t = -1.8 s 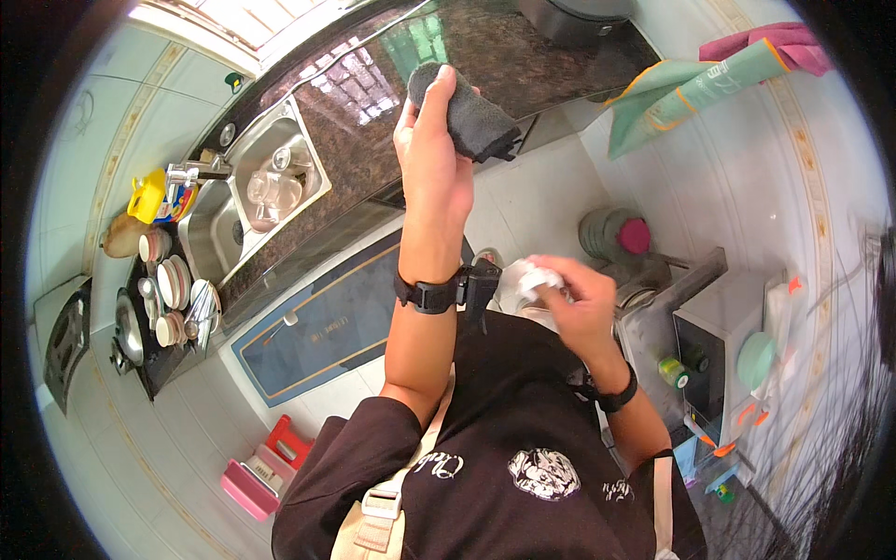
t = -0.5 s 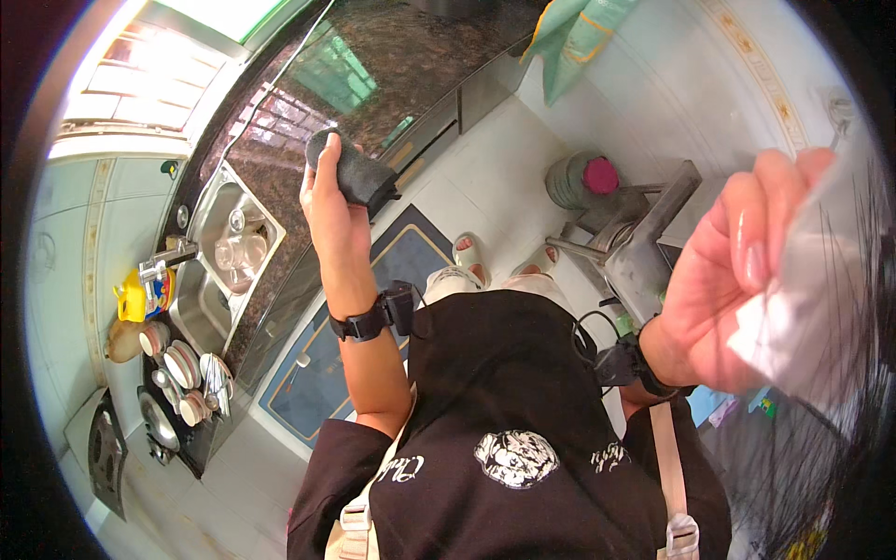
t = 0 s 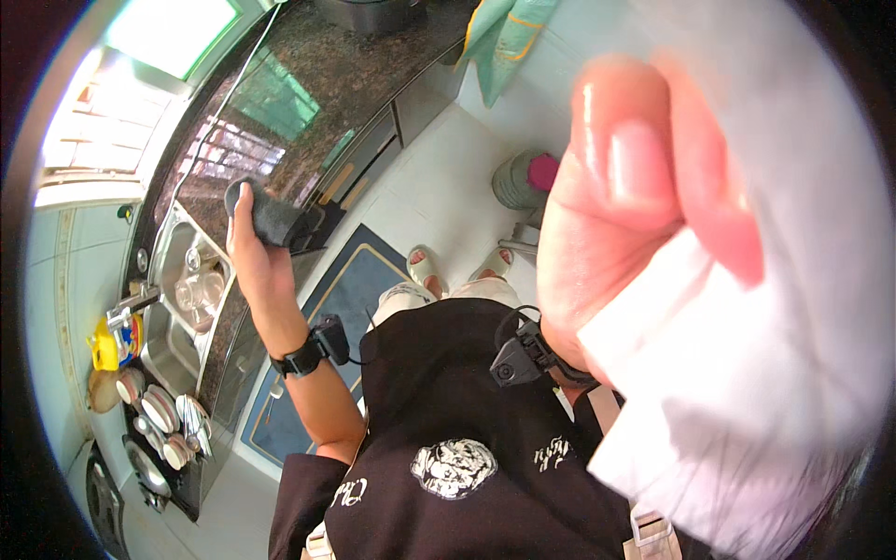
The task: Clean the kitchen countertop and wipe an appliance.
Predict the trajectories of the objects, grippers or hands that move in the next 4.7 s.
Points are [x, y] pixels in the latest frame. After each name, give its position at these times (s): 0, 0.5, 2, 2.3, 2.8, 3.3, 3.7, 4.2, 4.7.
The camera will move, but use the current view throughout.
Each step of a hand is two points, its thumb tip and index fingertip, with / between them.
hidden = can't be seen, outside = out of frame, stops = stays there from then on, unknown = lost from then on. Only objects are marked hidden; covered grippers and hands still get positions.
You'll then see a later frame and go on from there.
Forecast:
gray and purple cleaning cloth: [273, 217] [271, 220] hidden hidden [354, 219] [450, 321] [447, 323] [445, 325] [459, 300]
white paper tissue: [749, 343] [775, 260] [712, 195] [321, 74] [401, 166] [513, 286] [559, 337] [497, 291] [556, 289]
left hand: [243, 191]/[251, 187] [245, 191]/[252, 190] [239, 190]/[259, 186] [272, 159]/[293, 163] [399, 199]/[389, 172] [472, 303]/[497, 268] [513, 351]/[543, 337] [470, 305]/[483, 282] [527, 323]/[554, 283]
right hand: [777, 298]/[820, 189] [701, 299]/[804, 222] [397, 94]/outside [401, 43]/outside [419, 173]/[417, 141] [740, 183]/[654, 100] [765, 139]/[652, 81] [792, 151]/[703, 91] [755, 122]/[657, 77]

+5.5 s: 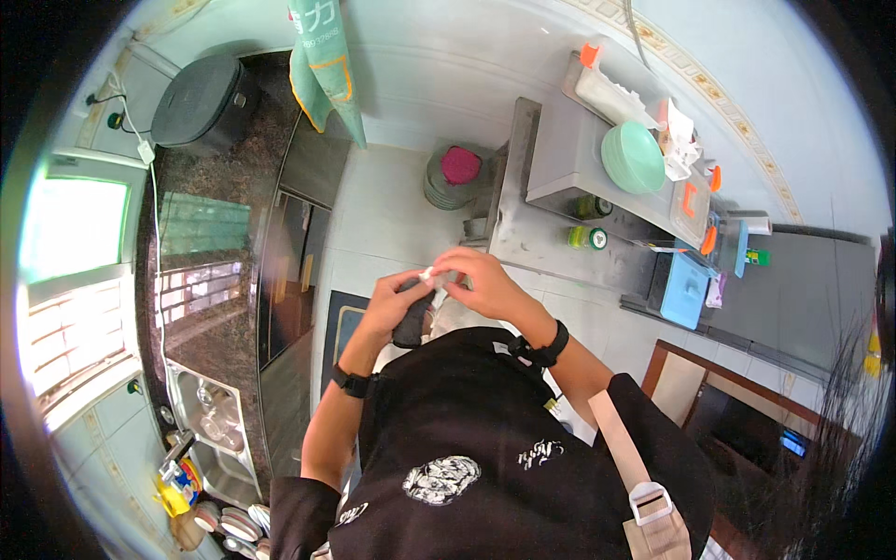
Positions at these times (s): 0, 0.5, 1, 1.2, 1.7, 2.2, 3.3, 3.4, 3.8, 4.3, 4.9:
gray and purple cleaning cloth: [412, 319] [440, 276] [355, 260] [314, 259] [239, 248] [193, 231] [212, 239] [208, 241] [215, 235] [202, 242] [185, 258]
white paper tissue: [435, 280] [519, 237] hidden hidden hidden hidden hidden hidden hidden hidden hidden
left hand: [432, 281]/[436, 278] [426, 251]/[444, 244] [344, 259]/[326, 240] [286, 275]/[280, 259] [226, 254]/[221, 245] [186, 226]/[185, 236] [243, 276]/[239, 274] [237, 287]/[233, 286] [236, 284]/[229, 281] [207, 280]/[203, 280] [170, 294]/[166, 294]
right hand: [444, 288]/[434, 277] [513, 246]/[517, 222] [359, 255]/[352, 240] [314, 231]/[306, 237] [249, 242]/[240, 227] [204, 230]/[205, 223] [246, 224]/[240, 218] [224, 238]/[216, 227] [241, 244]/[228, 241] [215, 213]/[212, 213] [173, 221]/[171, 219]

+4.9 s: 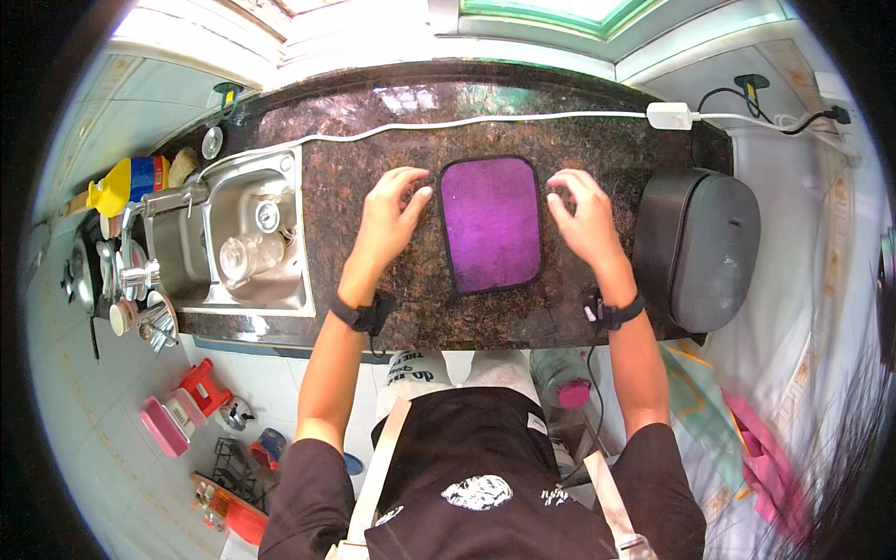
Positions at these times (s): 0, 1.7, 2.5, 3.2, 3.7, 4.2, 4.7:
gray and purple cleaning cloth: [491, 224] [426, 124] [342, 222] [458, 126] [393, 247] [570, 273] [374, 296]
white power cord: [420, 126] [384, 106] [370, 104] [391, 137] [378, 133] [388, 111] [386, 144]
left hand: [427, 190]/[424, 171] [343, 117]/[338, 109] [332, 120]/[334, 106] [361, 150]/[351, 148] [318, 154]/[316, 143] [316, 133]/[316, 127] [318, 171]/[314, 162]
right hand: [553, 197]/[555, 183] [397, 142]/[413, 85] [318, 263]/[300, 225] [426, 139]/[442, 93] [383, 291]/[363, 252] [538, 288]/[562, 252] [350, 340]/[338, 302]

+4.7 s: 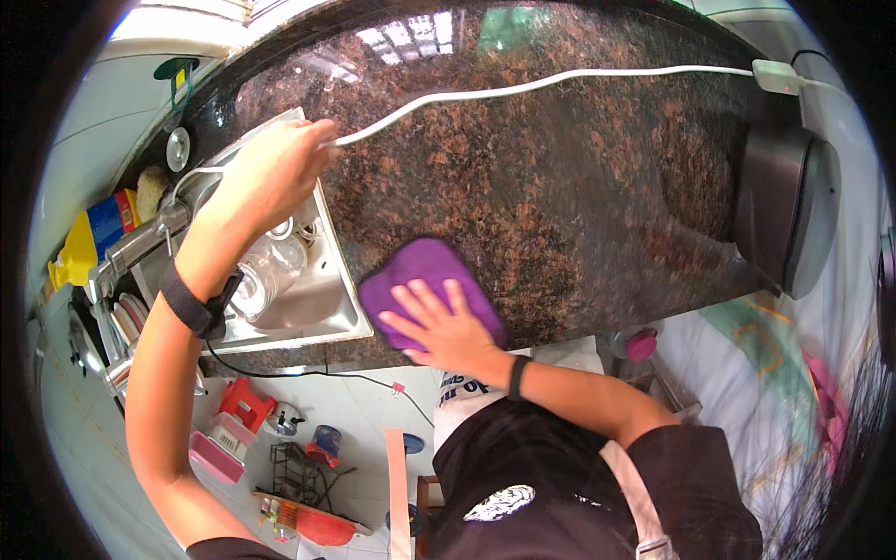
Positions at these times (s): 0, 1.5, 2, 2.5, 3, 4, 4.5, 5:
gray and purple cleaning cloth: [430, 297] [712, 281] [693, 172] [563, 62] [472, 69] [492, 56] [322, 96] [329, 133]
white power cord: [420, 101] outside outside outside outside outside outside outside
left hand: [329, 154]/[320, 143] [379, 23]/[347, 39] outside/[297, 6] outside/[305, 6] outside/[269, 2] [267, 3]/[246, 11] [206, 55]/[186, 61] [230, 55]/[208, 64]
right hand: [409, 353]/[386, 314] [713, 282]/[722, 281] [666, 165]/[704, 137] [511, 63]/[541, 5] [421, 94]/[431, 26] [439, 66]/[451, 5] [277, 121]/[264, 79] [312, 185]/[284, 157]

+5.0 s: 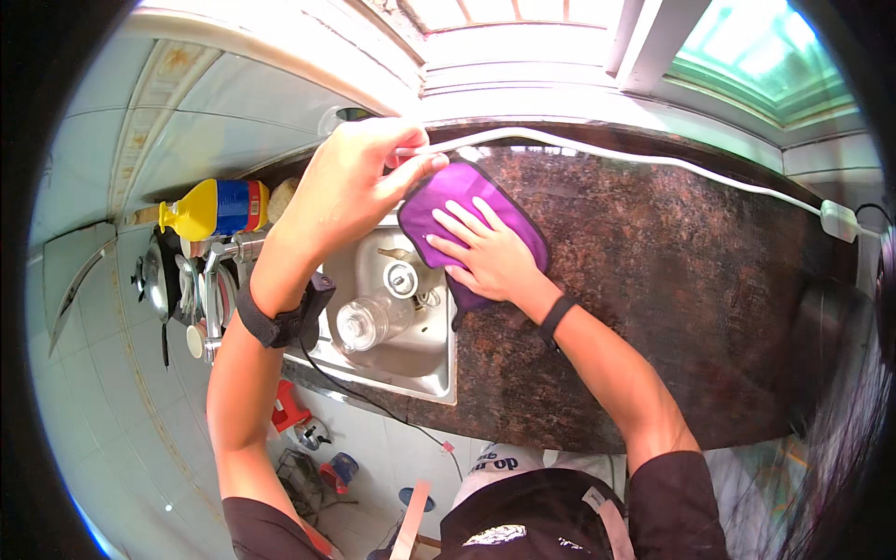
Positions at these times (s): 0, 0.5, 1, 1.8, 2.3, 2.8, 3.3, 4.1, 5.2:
gray and purple cleaning cloth: [473, 231] [708, 297] [594, 228] [731, 376] [616, 293] [630, 412] [747, 371] [736, 430] [736, 430]
white power cord: [504, 133] [550, 134] [561, 160] [602, 176] [600, 141] [612, 85] [608, 90] [451, 154] [451, 154]
gray rice cooker: [829, 357] [829, 357] [829, 357] [829, 357] [829, 357] [829, 357] [829, 357] [829, 357] [761, 299]
left hand: [440, 160]/[414, 151] [446, 153]/[432, 150] [458, 184]/[437, 174] [508, 178]/[486, 167] [488, 135]/[469, 124] [419, 77]/[410, 81] [494, 116]/[469, 114] [795, 318]/[785, 294] [612, 297]/[611, 289]
right hand: [448, 269]/[430, 236] [661, 317]/[687, 268] [530, 227]/[553, 175] [691, 379]/[718, 345] [550, 295]/[572, 244] [580, 433]/[591, 401] [704, 357]/[738, 333] [727, 426]/[724, 419] [759, 370]/[764, 339]

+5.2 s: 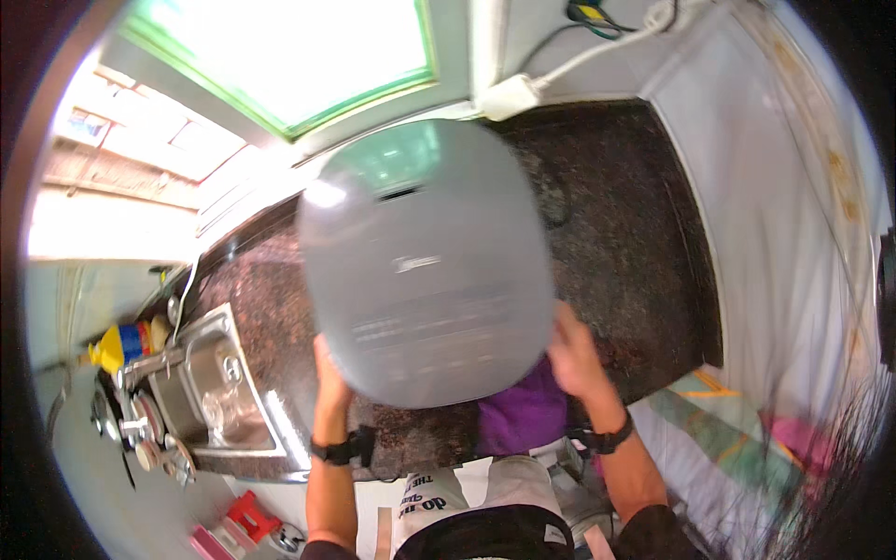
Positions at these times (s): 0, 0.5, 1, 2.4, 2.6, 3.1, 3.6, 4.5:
gray and purple cleaning cloth: [524, 414] [529, 389] [623, 241] [663, 310] [667, 349] [560, 397] [514, 384] [548, 193]
gray rice cooker: [427, 263] [344, 298] [347, 305] [319, 316] [312, 313] [316, 313] [319, 308] [354, 314]
left hand: [340, 331]/[350, 324] [295, 388]/[283, 378] [376, 440]/[368, 415] [366, 442]/[351, 417] [368, 445]/[344, 418] [370, 445]/[349, 417] [377, 442]/[357, 407] [369, 441]/[370, 428]
right hand: [542, 329]/[539, 292] [498, 403]/[501, 361] [597, 212]/[630, 181] [642, 304]/[661, 264] [645, 343]/[671, 306] [516, 405]/[538, 364] [477, 405]/[474, 359] [508, 183]/[522, 142]

